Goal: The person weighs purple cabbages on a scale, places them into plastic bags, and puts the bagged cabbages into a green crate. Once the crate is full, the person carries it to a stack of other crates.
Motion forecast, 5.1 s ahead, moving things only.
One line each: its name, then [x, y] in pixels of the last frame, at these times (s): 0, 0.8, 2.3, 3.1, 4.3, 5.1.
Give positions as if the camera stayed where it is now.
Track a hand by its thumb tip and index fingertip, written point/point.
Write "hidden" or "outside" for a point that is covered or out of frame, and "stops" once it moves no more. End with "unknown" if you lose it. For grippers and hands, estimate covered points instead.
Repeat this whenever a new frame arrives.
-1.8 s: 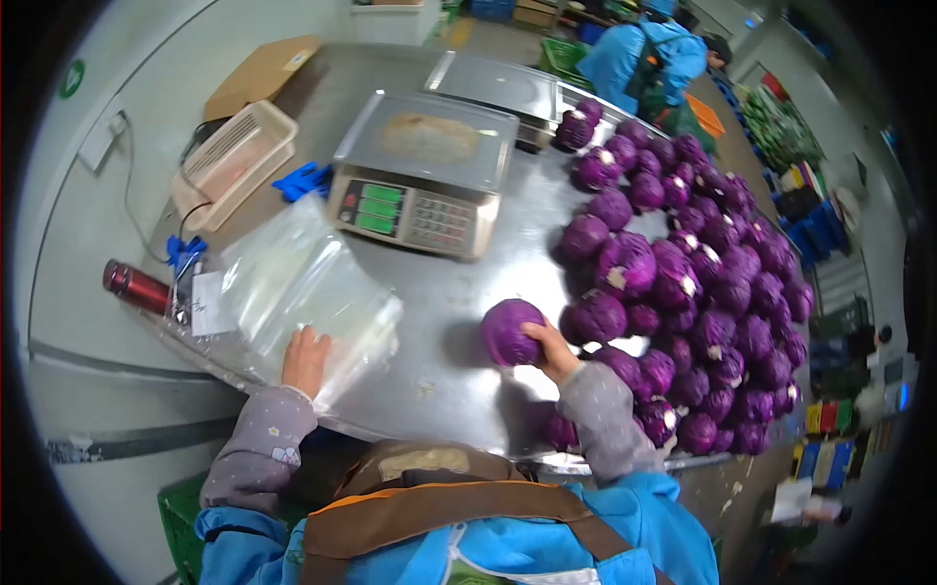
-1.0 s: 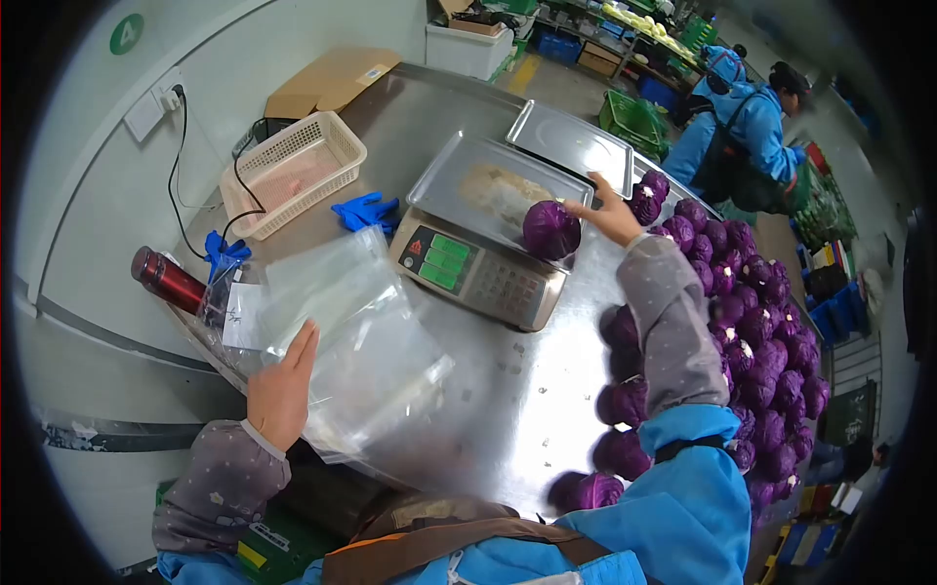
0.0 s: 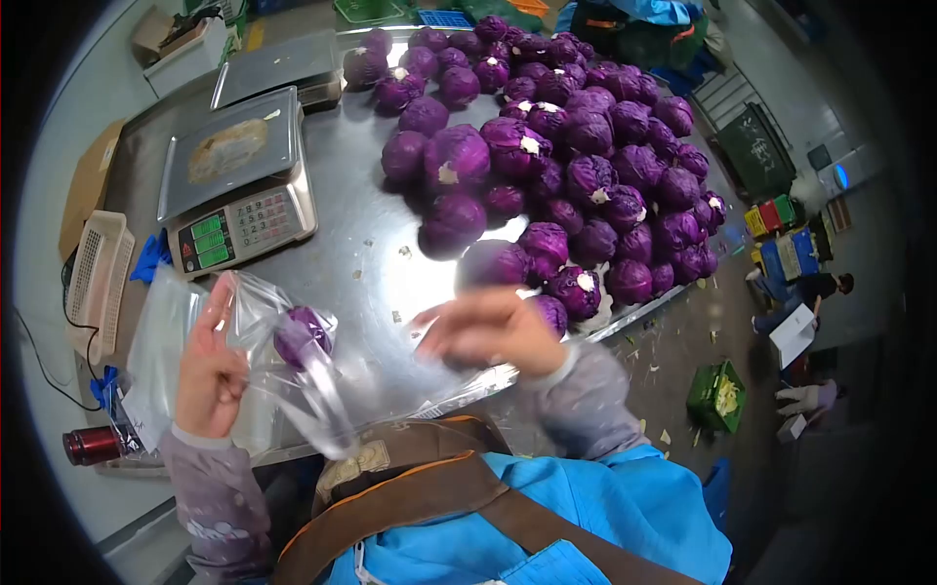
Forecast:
purple cabbage: [302, 336] [305, 344] [328, 375] [343, 382] [356, 381] outside
purple cabbage: [504, 202] [508, 203] [346, 480] [337, 490] [348, 479] outside
clear plastic bag: [300, 358] [364, 355] [347, 475] [349, 452] [337, 466] outside
left hand: [245, 372]/[232, 286] [320, 415]/[295, 319] [432, 534]/[436, 530] [356, 518]/[361, 501] [317, 499]/[261, 498] unknown
right hand: [455, 349]/[430, 321] [491, 196]/[529, 196] [379, 508]/[360, 476] [539, 424]/[538, 420] [333, 384]/[315, 366] outside

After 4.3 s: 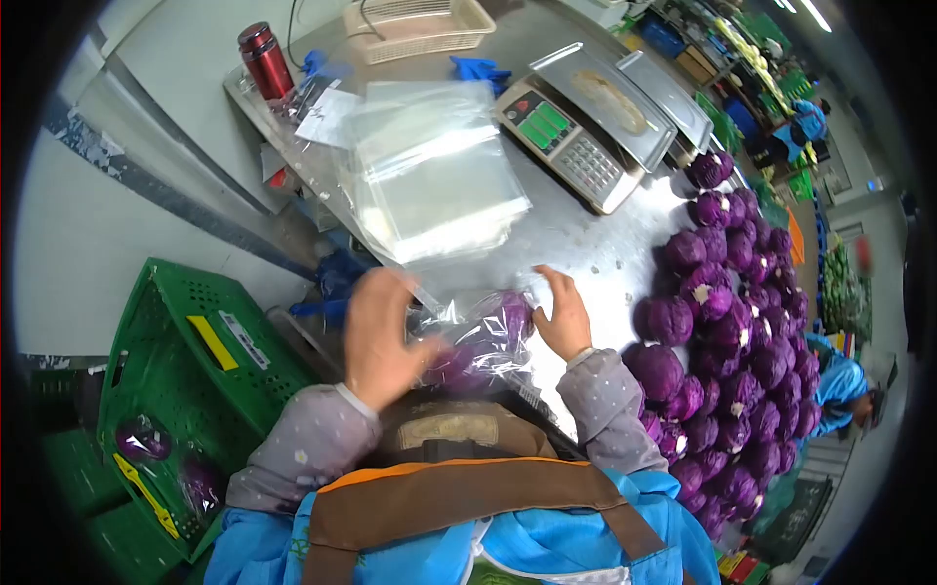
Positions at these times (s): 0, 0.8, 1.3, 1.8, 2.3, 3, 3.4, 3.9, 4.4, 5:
purple cabbage: [505, 319] [160, 436] [181, 512] [225, 498] hidden hidden hidden hidden hidden hidden
purple cabbage: [460, 360] [136, 474] [170, 526] [217, 509] hidden hidden hidden hidden hidden hidden
clear plastic bag: [476, 344] [144, 451] [174, 515] [222, 501] hidden hidden hidden hidden hidden hidden
purple cabbage: [684, 252] hidden hidden hidden hidden [685, 247] [674, 237] [659, 217] [645, 120] [638, 125]
clear plastic bag: hidden hidden hidden hidden hidden hidden hidden hidden [478, 168] [470, 192]
left hand: [435, 340]/[413, 279] [121, 504]/[98, 473] [150, 542]/[126, 519] [195, 527]/[184, 520] [126, 377]/[115, 350] [444, 208]/[442, 196] [439, 219]/[446, 197] [435, 214]/[441, 209] [427, 172]/[446, 160] [453, 230]/[463, 212]
right hand: [539, 302]/[541, 278] [188, 443]/[157, 401] [172, 486]/[153, 479] [164, 485]/[144, 472] [204, 393]/[200, 383] [676, 244]/[699, 238] [656, 238]/[680, 222] [649, 219]/[672, 205] [679, 119]/[696, 113] [653, 117]/[644, 115]

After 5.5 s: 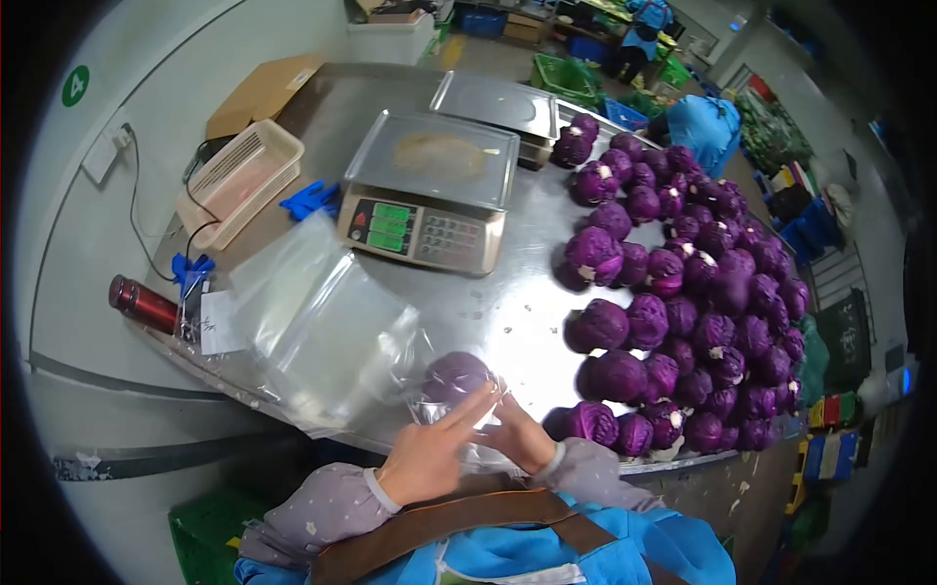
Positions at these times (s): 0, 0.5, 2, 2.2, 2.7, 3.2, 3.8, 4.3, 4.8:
purple cabbage: [455, 383] [439, 421] [443, 459] [449, 438] [449, 429] outside outside outside hidden
clear plastic bag: [447, 388] [425, 439] [445, 465] [451, 442] [447, 426] outside outside outside hidden
left hand: [447, 451]/[487, 395] [389, 503]/[383, 469] [420, 483]/[439, 484] [415, 451]/[419, 455] [417, 462]/[393, 405] outside outside outside [174, 504]/[171, 495]
right hand: [495, 401]/[481, 387] [534, 479]/[520, 452] [482, 469]/[490, 470] [471, 403]/[488, 416] [448, 433]/[441, 421] outside outside outside [516, 334]/[536, 300]

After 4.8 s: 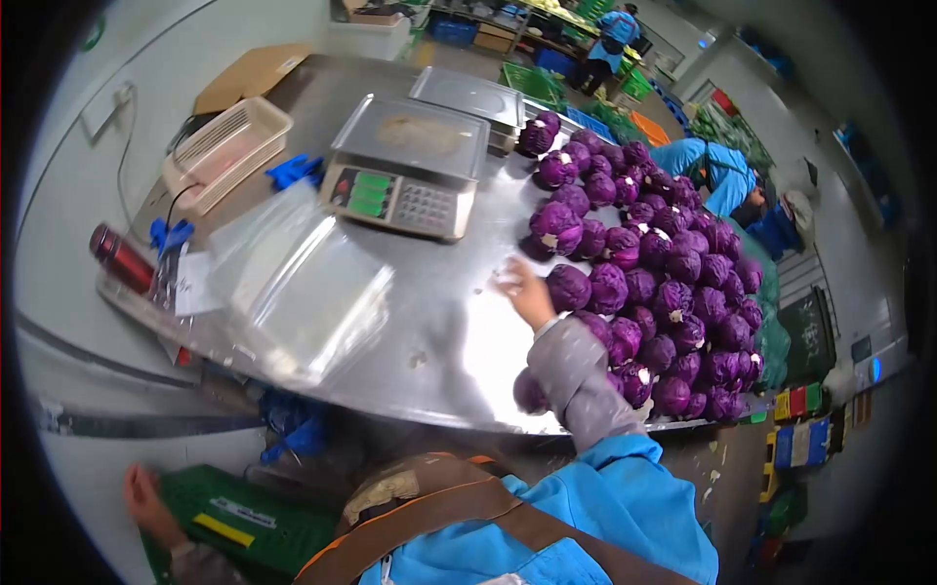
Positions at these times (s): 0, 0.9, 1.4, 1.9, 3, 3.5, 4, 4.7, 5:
purple cabbage: [567, 287] [471, 174] [441, 143] [428, 148] [428, 348] [428, 348] [437, 369] [452, 393] [417, 340]
clear plastic bag: hidden hidden [323, 295] [315, 281] [428, 367] [443, 429] [444, 411] [456, 395] [384, 375]
left hand: [138, 469]/[135, 461] [315, 319]/[315, 309] [299, 324]/[300, 318] [324, 332]/[332, 305] [397, 440]/[401, 423] [452, 528]/[449, 529] [431, 454]/[440, 445] [442, 403]/[444, 355] [395, 424]/[339, 362]
right hand: [490, 283]/[507, 256] [469, 162]/[479, 152] [480, 108]/[494, 111] [442, 122]/[425, 127] [535, 398]/[519, 375] [442, 526]/[450, 509] [574, 472]/[565, 444] [463, 382]/[449, 352] [416, 390]/[392, 385]

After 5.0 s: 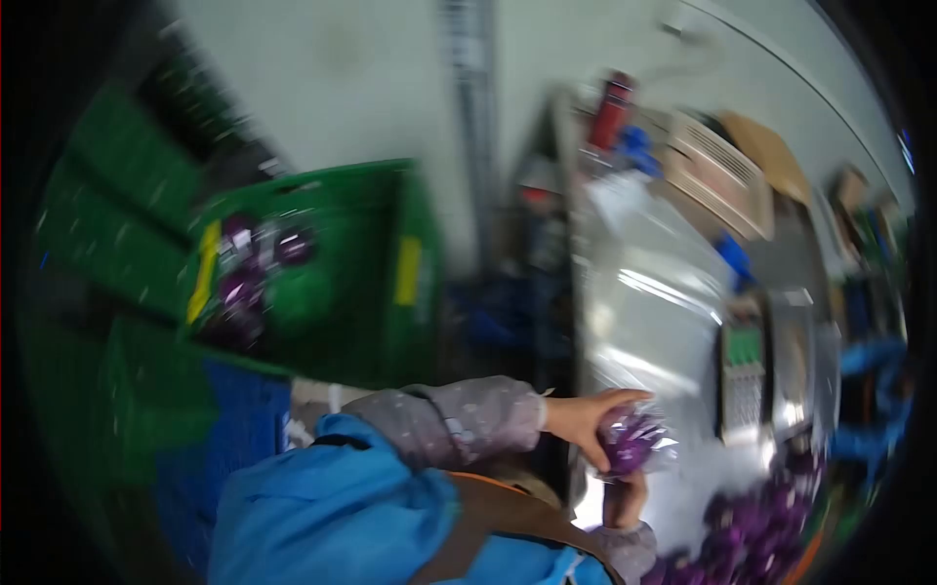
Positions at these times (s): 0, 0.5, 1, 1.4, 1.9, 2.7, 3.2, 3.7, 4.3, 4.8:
purple cabbage: [630, 436] [331, 232] hidden hidden hidden hidden hidden hidden hidden hidden
clear plastic bag: [635, 436] [318, 219] hidden hidden hidden hidden hidden hidden hidden hidden
large purple cabbage: [736, 517] [736, 517] [736, 517] [736, 517] [717, 506] [637, 462] [645, 485] [616, 483] [616, 483] [615, 494]
clear plastic bag: hidden hidden hidden hidden hidden [666, 350] [672, 479] [603, 498] [594, 518] [600, 498]
left hand: [598, 459]/[643, 394] [300, 217]/[311, 209] [342, 215]/[323, 200] [572, 256]/[576, 249] [636, 345]/[643, 338] [630, 388]/[648, 384] [651, 516]/[700, 516] [562, 478]/[575, 453] [502, 523]/[519, 513] [568, 497]/[576, 504]
right hand: [622, 465]/[617, 440] [391, 361]/[402, 322] [606, 473]/[638, 463] [738, 535]/[732, 550] [738, 504]/[759, 508] [668, 466]/[671, 443] [666, 521]/[663, 499] [592, 557]/[618, 541] [508, 526]/[512, 526] outside

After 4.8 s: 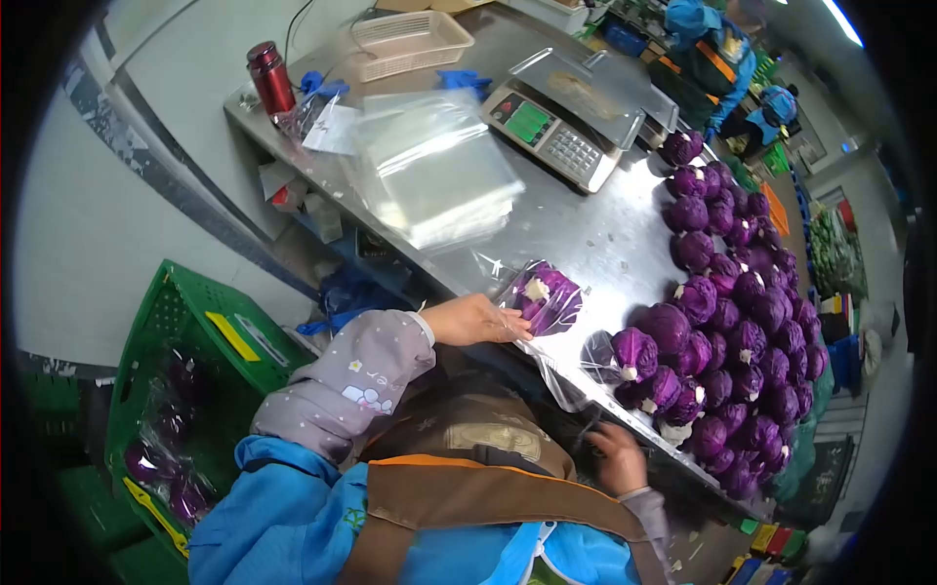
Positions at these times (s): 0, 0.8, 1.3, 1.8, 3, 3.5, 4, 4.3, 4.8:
large purple cabbage: [546, 298] [549, 305] [347, 263] [186, 447] hidden hidden hidden hidden hidden
clear plastic bag: [542, 314] [551, 306] [324, 269] [179, 442] hidden hidden hidden hidden hidden
purple cabbage: [695, 298] [695, 298] [695, 298] [695, 298] [695, 298] [651, 241] [635, 251] [614, 260] [586, 266]
clear plastic bag: hidden hidden hidden hidden hidden hidden [457, 172] [460, 172] [561, 198]
left hand: [512, 339]/[527, 337] [542, 314]/[547, 259] [366, 341]/[354, 298] [174, 452]/[169, 438] [244, 212]/[241, 201] [432, 215]/[438, 206] [441, 196]/[446, 190] [466, 201]/[463, 190] [558, 269]/[601, 218]
right hand: [603, 451]/[610, 421] [582, 308]/[580, 289] [384, 230]/[364, 210] [191, 454]/[203, 439] [709, 304]/[725, 311] [654, 236]/[667, 228] [661, 248]/[634, 228] [627, 238]/[594, 223] [619, 253]/[585, 243]

